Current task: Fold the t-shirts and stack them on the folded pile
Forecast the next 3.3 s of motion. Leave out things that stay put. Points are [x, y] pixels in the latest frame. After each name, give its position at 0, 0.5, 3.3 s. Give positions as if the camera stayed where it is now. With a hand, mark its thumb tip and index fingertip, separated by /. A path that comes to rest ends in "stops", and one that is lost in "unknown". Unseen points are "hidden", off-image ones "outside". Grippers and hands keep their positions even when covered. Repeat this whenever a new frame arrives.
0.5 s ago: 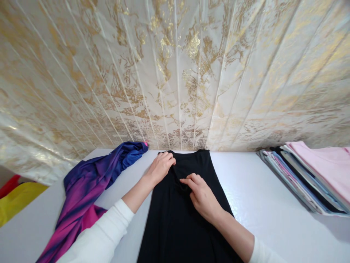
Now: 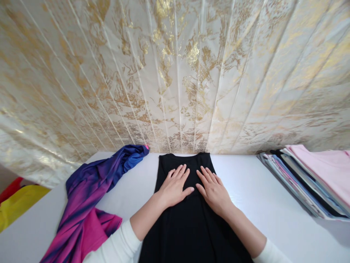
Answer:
black t-shirt: [189, 212] [189, 222] outside
left hand: [193, 189]/[191, 171] [167, 192]/[172, 177] [199, 195]/[209, 195]
right hand: [197, 183]/[195, 171] [203, 189]/[195, 174] unknown

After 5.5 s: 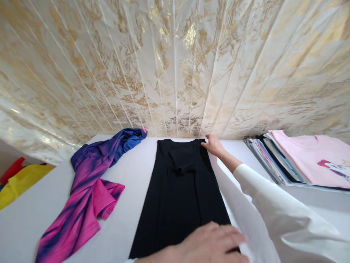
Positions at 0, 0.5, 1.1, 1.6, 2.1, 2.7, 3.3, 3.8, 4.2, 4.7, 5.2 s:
black t-shirt: [183, 194] [182, 211] [177, 204] [179, 209] [176, 213] [179, 184] [177, 179] [174, 182] [173, 183] [173, 177] [173, 177]
right hand: [200, 144]/[201, 138] [181, 182]/[187, 164] [189, 197]/[186, 178] [197, 256]/[198, 225] unknown

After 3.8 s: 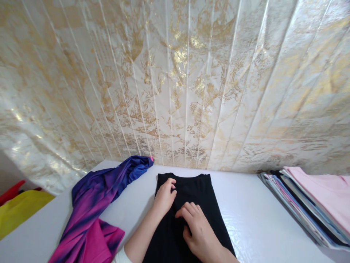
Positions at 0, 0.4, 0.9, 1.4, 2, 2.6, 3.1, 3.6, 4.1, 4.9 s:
black t-shirt: [184, 228] [183, 231] [182, 219] [182, 220] [185, 227] [186, 230] [188, 229] [188, 226] [184, 225] [187, 229]
left hand: [172, 191]/[176, 183] [168, 192]/[175, 184] [163, 175]/[164, 174] [164, 174]/[169, 173] [175, 209]/[179, 192] [177, 220]/[184, 218] [185, 227]/[188, 234] [191, 227]/[189, 196] [176, 187]/[178, 180] [184, 183]/[185, 179]
right hand: [192, 232]/[177, 221] [194, 227]/[181, 230] [180, 225]/[173, 205] [184, 215]/[181, 196] [191, 209]/[192, 190] [199, 206]/[190, 189] [193, 208]/[185, 192] [192, 208]/[195, 188] [187, 192]/[182, 181] [197, 184]/[197, 174]

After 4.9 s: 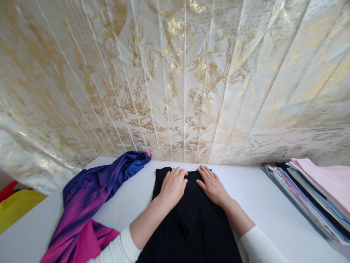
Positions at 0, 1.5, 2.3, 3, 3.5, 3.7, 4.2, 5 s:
black t-shirt: [188, 226] [186, 231] [189, 229] [184, 226] [183, 221] [182, 221] [184, 221] [190, 218]
left hand: [184, 179]/[185, 175] [167, 187]/[175, 182] [188, 211]/[184, 186] [164, 190]/[167, 177] [160, 171]/[163, 172] [163, 170]/[165, 171] [163, 173]/[168, 171] [182, 186]/[189, 179]
right hand: [198, 180]/[198, 168] [204, 239]/[178, 228] [194, 187]/[197, 173] [168, 209]/[171, 188] [180, 180]/[180, 177] [181, 177]/[181, 179] [182, 177]/[181, 179] [211, 174]/[210, 173]

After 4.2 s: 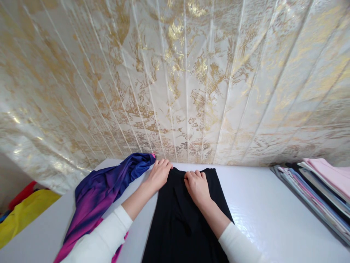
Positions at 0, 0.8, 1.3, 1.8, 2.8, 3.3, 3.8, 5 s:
black t-shirt: [189, 222] [195, 219] [197, 222] [197, 222] [191, 224] stops
left hand: [167, 174]/[172, 172] [186, 187]/[193, 180] [197, 196]/[199, 189] [191, 219]/[194, 221] [178, 215]/[188, 203] [178, 194]/[185, 198] [177, 200]/[192, 199] [184, 196]/[190, 185]
right hand: [187, 178]/[186, 179] [216, 175]/[215, 174] [213, 172]/[216, 173] [206, 170]/[208, 172] [192, 183]/[189, 170] [201, 184]/[194, 172] [205, 183]/[193, 172] [207, 200]/[196, 194]

